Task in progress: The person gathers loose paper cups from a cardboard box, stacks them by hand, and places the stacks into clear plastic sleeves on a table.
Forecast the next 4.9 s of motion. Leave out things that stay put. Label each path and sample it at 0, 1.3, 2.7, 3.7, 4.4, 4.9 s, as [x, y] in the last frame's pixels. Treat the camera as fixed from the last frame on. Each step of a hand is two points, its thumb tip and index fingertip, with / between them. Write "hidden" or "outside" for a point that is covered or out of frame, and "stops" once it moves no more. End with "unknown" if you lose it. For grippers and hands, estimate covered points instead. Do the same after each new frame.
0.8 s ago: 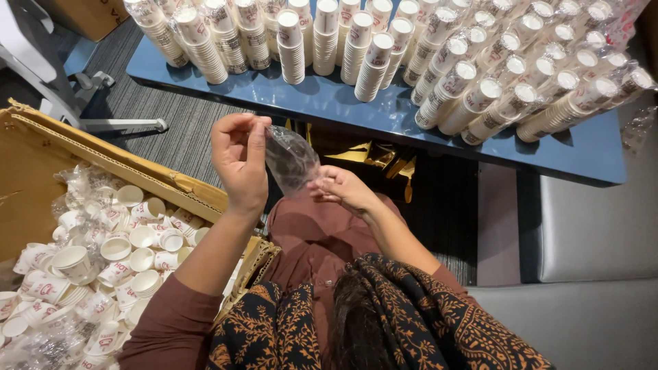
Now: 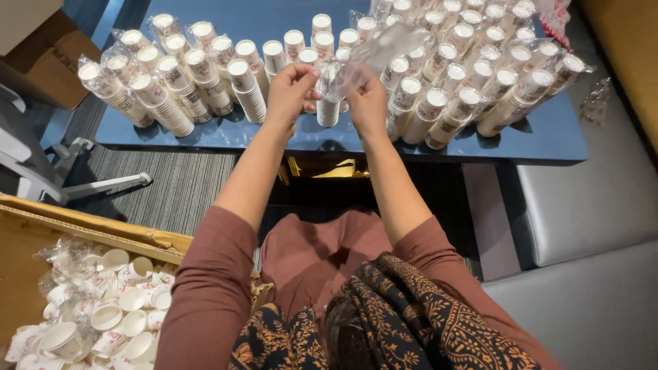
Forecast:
clear plastic sleeve: [368, 60] [357, 75] [341, 75] [331, 106] [313, 171] [302, 179]
stack of white paper cups: [329, 99] [331, 109] [334, 100] [328, 114] [316, 151] [304, 176]
left hand: [317, 73]/[316, 73] [315, 100]/[319, 105] [322, 99]/[326, 98] [316, 105]/[321, 104] [305, 103]/[308, 100] [312, 139]/[313, 133]
right hand: [340, 81]/[343, 63] [346, 102]/[340, 104] [345, 106]/[341, 104] [338, 110]/[337, 108] [340, 115]/[340, 110] [326, 141]/[323, 135]

